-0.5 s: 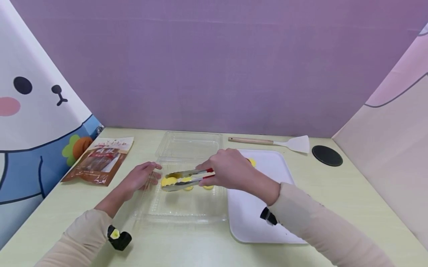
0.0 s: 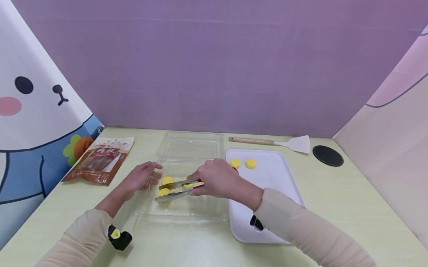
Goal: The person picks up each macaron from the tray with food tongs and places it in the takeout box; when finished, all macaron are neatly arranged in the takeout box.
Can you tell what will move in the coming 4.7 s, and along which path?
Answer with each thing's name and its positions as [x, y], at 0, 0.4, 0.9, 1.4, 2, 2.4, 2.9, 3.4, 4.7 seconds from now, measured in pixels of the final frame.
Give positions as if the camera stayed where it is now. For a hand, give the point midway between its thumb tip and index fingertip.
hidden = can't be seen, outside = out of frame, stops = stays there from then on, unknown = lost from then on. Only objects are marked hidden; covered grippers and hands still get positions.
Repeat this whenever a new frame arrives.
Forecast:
metal tongs with red handle: [193, 185] [188, 189] [193, 186] [211, 173] [245, 160] [267, 158] [280, 162] [281, 165] [283, 168]
right hand: [188, 190] [185, 193] [188, 189] [206, 175] [241, 160] [263, 160] [278, 164] [279, 168] [281, 170]

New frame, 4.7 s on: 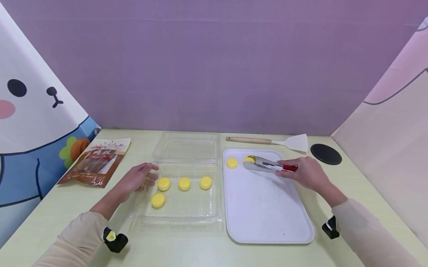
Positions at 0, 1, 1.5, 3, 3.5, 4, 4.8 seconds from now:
metal tongs with red handle: [280, 167] [279, 155] [257, 158] [212, 188] [213, 185] [228, 171] [259, 161]
yellow macaron: [249, 161] [243, 151] [218, 158] [181, 199] stops
right hand: [277, 170] [276, 159] [253, 163] [207, 191] [208, 187] [224, 173] [254, 162]

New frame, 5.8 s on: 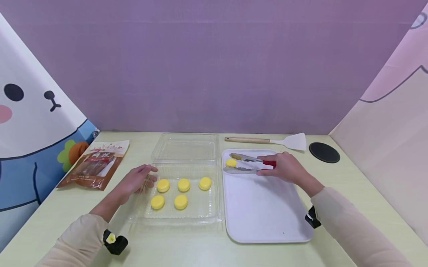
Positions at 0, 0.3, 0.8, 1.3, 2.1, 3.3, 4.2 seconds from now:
metal tongs with red handle: [262, 165] [262, 166] [263, 165] [268, 163] [274, 151] [233, 178] [227, 189]
yellow macaron: [231, 162] [231, 162] [231, 161] [235, 157] [234, 148] [204, 208] [204, 208]
right hand: [257, 167] [258, 168] [258, 168] [264, 166] [269, 155] [229, 182] [224, 193]

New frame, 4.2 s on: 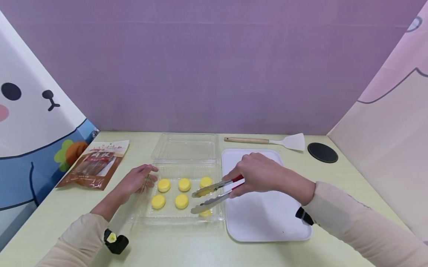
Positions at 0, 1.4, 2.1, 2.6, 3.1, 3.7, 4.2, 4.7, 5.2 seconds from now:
metal tongs with red handle: [229, 188] [228, 187] [228, 185] [226, 185] [231, 183] [241, 167] [262, 161] [285, 156] [308, 160]
yellow macaron: [205, 211] [210, 210] [209, 204] stops
right hand: [226, 192] [229, 194] [227, 191] [225, 192] [226, 189] [238, 170] [255, 163] [277, 158] [298, 160]

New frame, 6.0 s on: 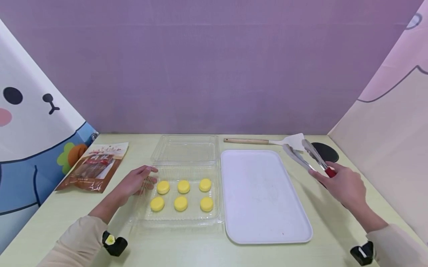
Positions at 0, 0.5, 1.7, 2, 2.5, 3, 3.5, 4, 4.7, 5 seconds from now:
metal tongs with red handle: [324, 170] [325, 186] [323, 194] stops
clear plastic takeout box with hinged lid: [183, 182] [183, 182] [183, 182] [183, 182] [183, 182] [183, 182] [183, 182] [184, 182] [184, 172] [184, 171]
left hand: [152, 169] [152, 170] [152, 170] [152, 170] [149, 171] [148, 177] [147, 180] [147, 179] [148, 171] [149, 168]
right hand: [317, 167] [321, 179] [320, 186] [315, 177] [273, 153] [232, 149] [218, 151] [217, 152] [217, 140] [217, 142]

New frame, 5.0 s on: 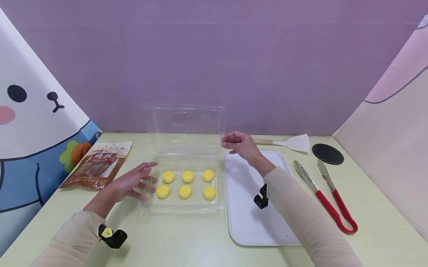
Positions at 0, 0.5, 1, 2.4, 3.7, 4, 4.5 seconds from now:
left hand: [152, 167] [151, 164] [146, 161] [154, 168] [148, 173] [143, 184] [143, 193]
right hand: [221, 142] [222, 151] [223, 158] [223, 190] [218, 198] stops

